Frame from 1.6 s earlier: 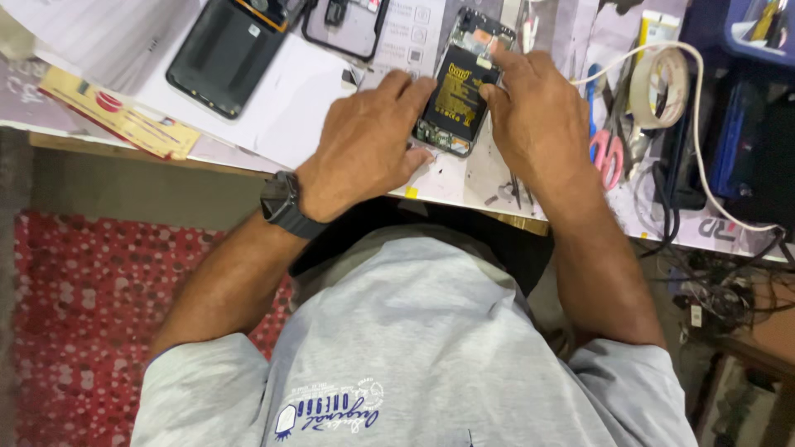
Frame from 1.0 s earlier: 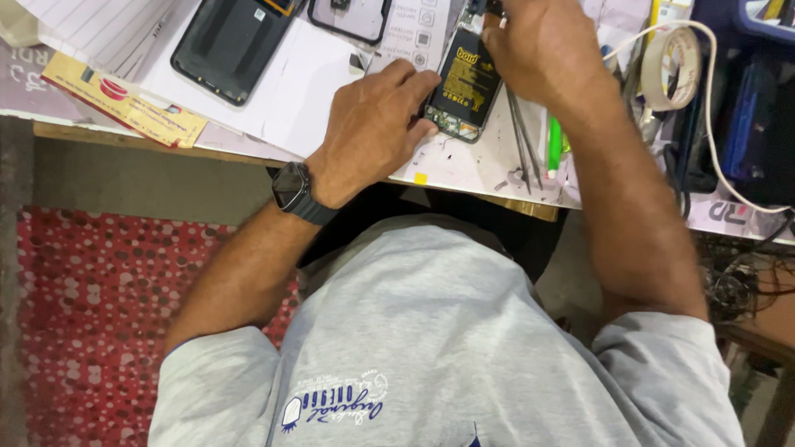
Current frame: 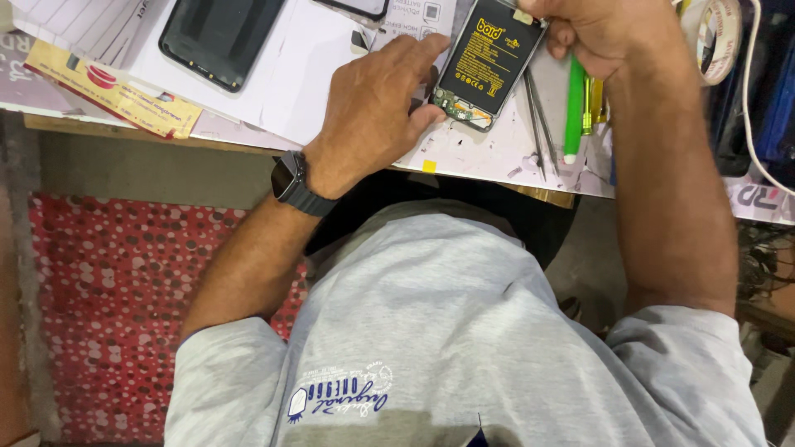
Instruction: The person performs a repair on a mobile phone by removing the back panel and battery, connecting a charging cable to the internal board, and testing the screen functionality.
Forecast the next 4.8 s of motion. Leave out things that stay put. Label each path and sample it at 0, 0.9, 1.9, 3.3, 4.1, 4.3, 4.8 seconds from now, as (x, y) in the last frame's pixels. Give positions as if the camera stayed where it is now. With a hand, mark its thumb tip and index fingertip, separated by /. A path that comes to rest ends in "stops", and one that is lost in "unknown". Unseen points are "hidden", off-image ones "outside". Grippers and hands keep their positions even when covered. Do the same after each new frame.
opened smartphone with exposed battery: (496, 45) (467, 11) outside (462, 30) (461, 33) stops
left hand: (444, 116)/(447, 38) (453, 44)/outside (447, 29)/outside (431, 92)/(466, 32) (439, 101)/(470, 31) (439, 102)/(471, 30) (442, 90)/(464, 33)
right hand: outside outside (458, 112)/(469, 117) (475, 119)/(470, 117) (468, 124)/(471, 115) (469, 123)/(469, 114) (469, 123)/(477, 123)

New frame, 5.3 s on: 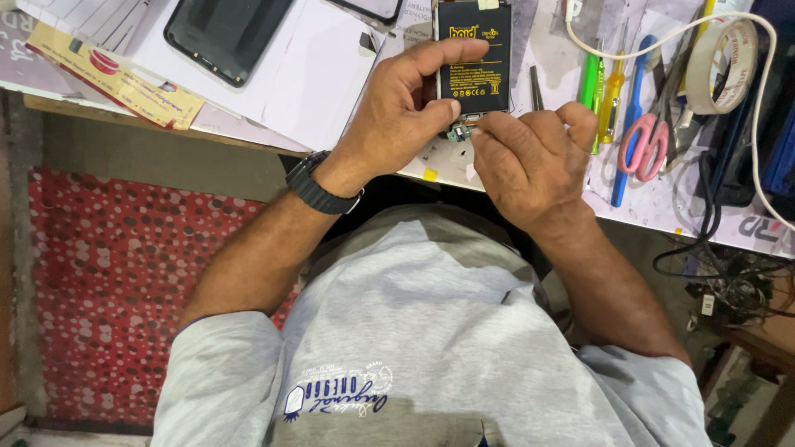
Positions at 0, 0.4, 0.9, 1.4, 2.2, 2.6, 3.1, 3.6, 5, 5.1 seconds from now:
opened smartphone with exposed battery: (475, 47) (476, 48) (484, 45) (482, 25) (498, 37) (509, 47) (505, 53) (498, 56) (516, 51) (516, 51)
left hand: (452, 106)/(480, 43) (449, 108)/(480, 45) (452, 124)/(482, 43) (464, 126)/(484, 21) (462, 135)/(496, 41) (466, 140)/(503, 55) (449, 134)/(496, 60) (458, 142)/(494, 58) (469, 140)/(511, 56) (471, 139)/(512, 60)
right hand: (475, 137)/(481, 136) (476, 133)/(480, 135) (486, 140)/(479, 125) (487, 146)/(543, 132) (518, 148)/(542, 127) (495, 145)/(511, 131) (494, 147)/(508, 136) (488, 153)/(503, 137) (488, 142)/(517, 70) (488, 141)/(515, 73)

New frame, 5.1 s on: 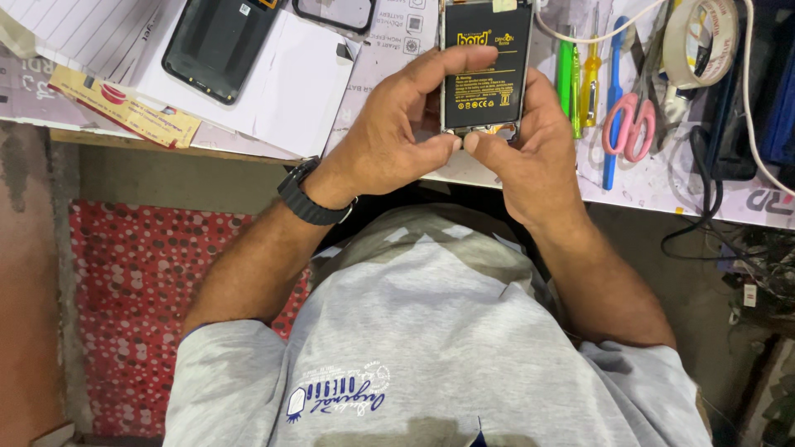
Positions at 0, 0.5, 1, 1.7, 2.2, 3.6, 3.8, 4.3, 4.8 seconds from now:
opened smartphone with exposed battery: (486, 50) (479, 56) (480, 57) (486, 32) (481, 32) (469, 34) (472, 35) (457, 21) (472, 44)
left hand: (451, 140)/(480, 59) (453, 128)/(478, 68) (457, 133)/(481, 69) (462, 119)/(492, 52) (459, 120)/(486, 50) (459, 116)/(474, 49) (456, 121)/(474, 53) (448, 122)/(466, 55) (455, 117)/(476, 59)
right hand: (469, 140)/(490, 71) (463, 144)/(484, 78) (472, 140)/(486, 78) (475, 120)/(490, 70) (475, 118)/(486, 65) (470, 117)/(499, 30) (464, 118)/(491, 40) (454, 120)/(475, 53) (489, 118)/(485, 55)

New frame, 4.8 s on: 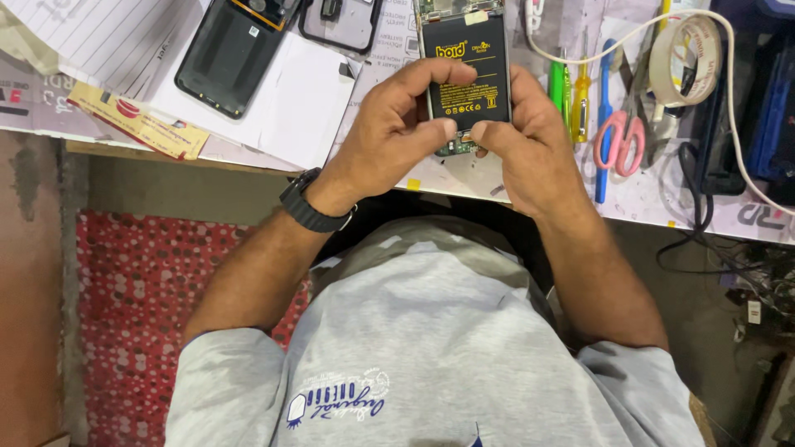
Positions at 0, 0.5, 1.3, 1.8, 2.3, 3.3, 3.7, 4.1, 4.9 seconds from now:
opened smartphone with exposed battery: (463, 61) (460, 62) (470, 62) (456, 63) (438, 51) (444, 61) (453, 68) (453, 68) (454, 55)
left hand: (448, 129)/(466, 75) (449, 130)/(465, 73) (447, 128)/(466, 82) (435, 127)/(452, 81) (433, 118)/(439, 71) (432, 128)/(442, 79) (440, 131)/(448, 89) (439, 141)/(452, 83) (449, 134)/(456, 59)
right hand: (480, 129)/(476, 71) (472, 140)/(471, 68) (484, 140)/(478, 70) (482, 162)/(475, 90) (453, 150)/(484, 82) (500, 130)/(528, 100) (492, 130)/(511, 96) (483, 136)/(505, 93) (478, 129)/(503, 71)

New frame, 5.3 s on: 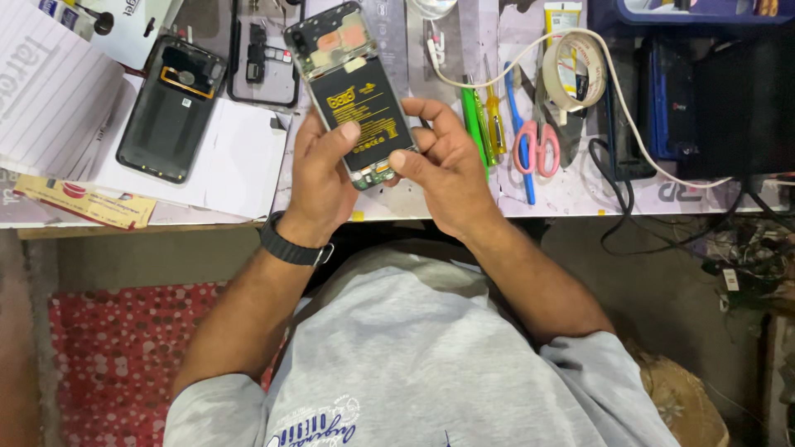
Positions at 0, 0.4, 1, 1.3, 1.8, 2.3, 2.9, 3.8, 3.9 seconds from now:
opened smartphone with exposed battery: (353, 96) (323, 82) (306, 65) (310, 68) (322, 79) (321, 81) (321, 71) (314, 64) (312, 65)
white charging cable: (606, 53) (609, 46) (574, 66) (563, 84) (563, 93) (592, 93) (551, 96) (546, 99) (545, 103)
left hand: (347, 126)/(355, 79) (336, 117)/(357, 66) (335, 119)/(343, 44) (340, 118)/(350, 49) (327, 92)/(360, 63) (323, 74)/(354, 52) (323, 79)/(359, 46) (343, 94)/(350, 39) (345, 96)/(349, 39)
right hand: (392, 155)/(397, 104) (423, 71)/(435, 44) (405, 130)/(406, 113) (386, 160)/(395, 135) (362, 146)/(365, 134) (393, 143)/(375, 101) (377, 150)/(377, 133) stops

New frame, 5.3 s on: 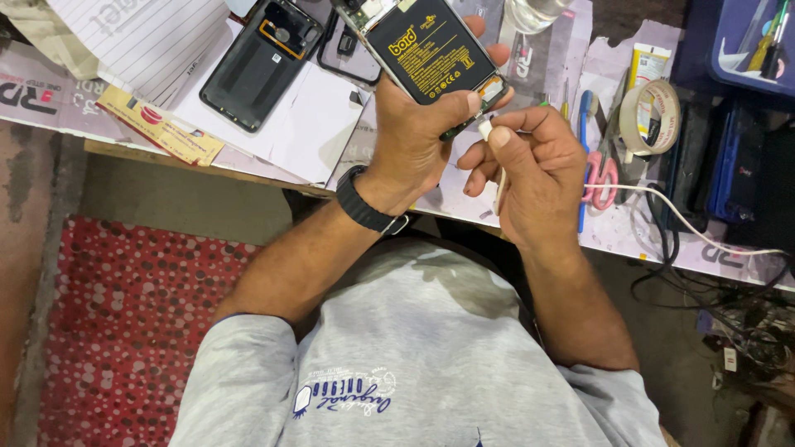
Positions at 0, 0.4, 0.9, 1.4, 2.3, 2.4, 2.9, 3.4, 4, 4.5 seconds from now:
opened smartphone with exposed battery: (419, 42) (421, 40) (430, 47) (436, 54) (430, 49) (428, 51) (426, 49) (428, 49) (427, 50) (438, 41)
white charging cable: (627, 187) (631, 189) (634, 188) (633, 187) (641, 190) (642, 190) (638, 191) (639, 192) (635, 187) (645, 192)
left hand: (474, 94)/(462, 26) (475, 98)/(465, 27) (473, 103)/(471, 37) (473, 105)/(480, 48) (479, 108)/(474, 40) (479, 107)/(474, 40) (480, 104)/(472, 37) (488, 100)/(476, 32) (485, 105)/(474, 37) (491, 93)/(482, 28)
right hand: (504, 130)/(498, 124) (503, 131)/(496, 128) (511, 132)/(503, 126) (507, 132)/(499, 129) (518, 129)/(506, 125) (518, 128)/(506, 125) (522, 127)/(512, 120) (522, 130)/(510, 122) (514, 133)/(503, 128) (511, 134)/(532, 119)

